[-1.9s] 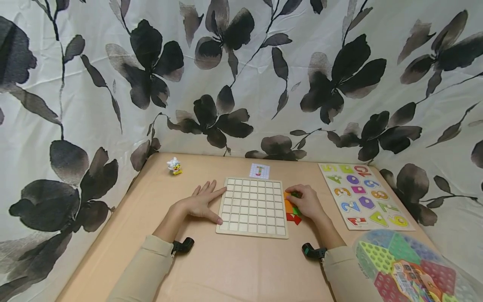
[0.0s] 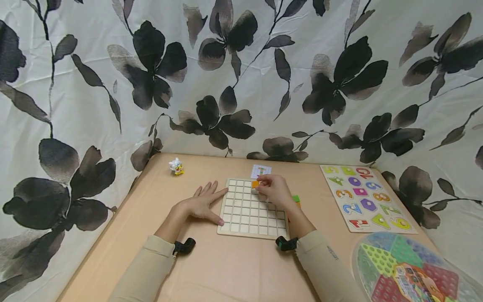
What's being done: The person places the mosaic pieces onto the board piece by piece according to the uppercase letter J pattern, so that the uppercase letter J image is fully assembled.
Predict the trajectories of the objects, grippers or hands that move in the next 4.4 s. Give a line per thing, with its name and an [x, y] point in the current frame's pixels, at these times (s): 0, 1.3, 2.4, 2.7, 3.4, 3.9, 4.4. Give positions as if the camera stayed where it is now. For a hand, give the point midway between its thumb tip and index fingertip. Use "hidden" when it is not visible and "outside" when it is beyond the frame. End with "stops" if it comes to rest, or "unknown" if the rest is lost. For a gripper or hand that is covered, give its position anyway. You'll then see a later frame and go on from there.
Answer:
orange square mosaic tile: [255, 185] [247, 189] stops
right hand: [255, 186] [246, 190] [247, 191] [246, 187] [243, 192] [246, 188] [261, 181]

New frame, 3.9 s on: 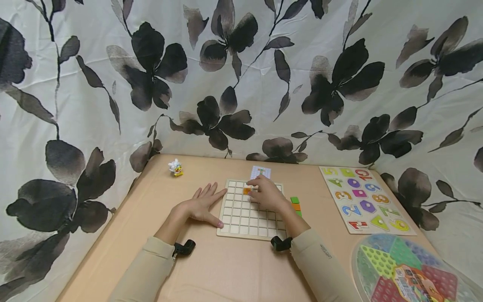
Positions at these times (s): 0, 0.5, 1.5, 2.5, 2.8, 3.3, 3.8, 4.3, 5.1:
green square mosaic tile: [294, 200] [294, 200] [294, 200] [294, 200] [294, 200] [295, 199] [295, 197] [294, 194] [281, 181]
right hand: [245, 189] [261, 182] [289, 185] [291, 198] [291, 199] [292, 198] [293, 198] [294, 190] [280, 181]

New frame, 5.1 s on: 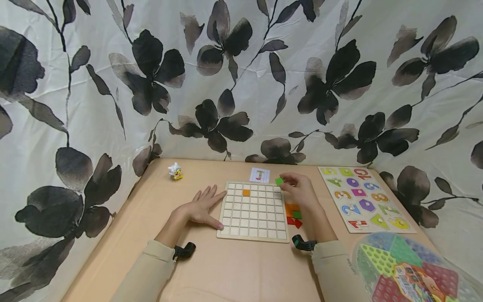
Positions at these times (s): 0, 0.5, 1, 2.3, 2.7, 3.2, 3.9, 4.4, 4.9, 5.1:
green square mosaic tile: [279, 181] [266, 184] [261, 188] [254, 193] stops
right hand: [279, 181] [267, 185] [260, 188] [254, 193] [253, 194] [253, 194] [254, 192] [254, 189] [263, 187] [268, 186]

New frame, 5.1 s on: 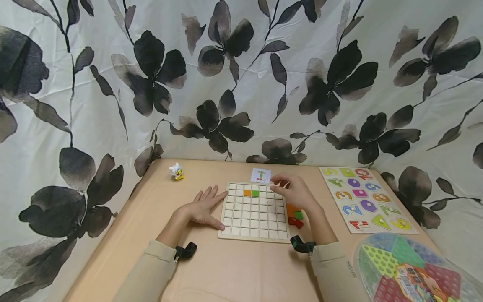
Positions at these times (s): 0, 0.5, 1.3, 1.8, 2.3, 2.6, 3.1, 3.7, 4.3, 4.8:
orange square mosaic tile: [289, 207] [289, 207] [289, 207] [290, 207] [289, 208] [289, 207] [289, 206] [289, 204] [289, 196] [285, 192]
right hand: [269, 186] [282, 188] [287, 202] [287, 207] [287, 208] [287, 207] [286, 205] [286, 205] [287, 194] [284, 188]

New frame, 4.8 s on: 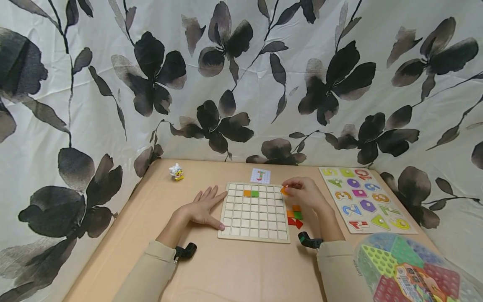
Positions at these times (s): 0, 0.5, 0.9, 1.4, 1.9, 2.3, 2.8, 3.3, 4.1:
orange square mosaic tile: [285, 191] [278, 188] [273, 185] [270, 187] [266, 190] [264, 192] stops
right hand: [283, 188] [278, 187] [274, 186] [270, 186] [265, 190] [264, 192] stops

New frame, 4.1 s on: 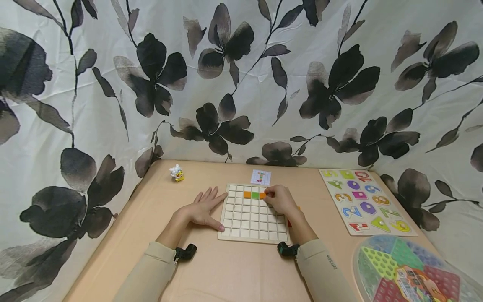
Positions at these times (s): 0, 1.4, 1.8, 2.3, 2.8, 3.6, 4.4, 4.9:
right hand: [262, 196] [280, 190] [286, 191] [293, 199] [293, 207] stops

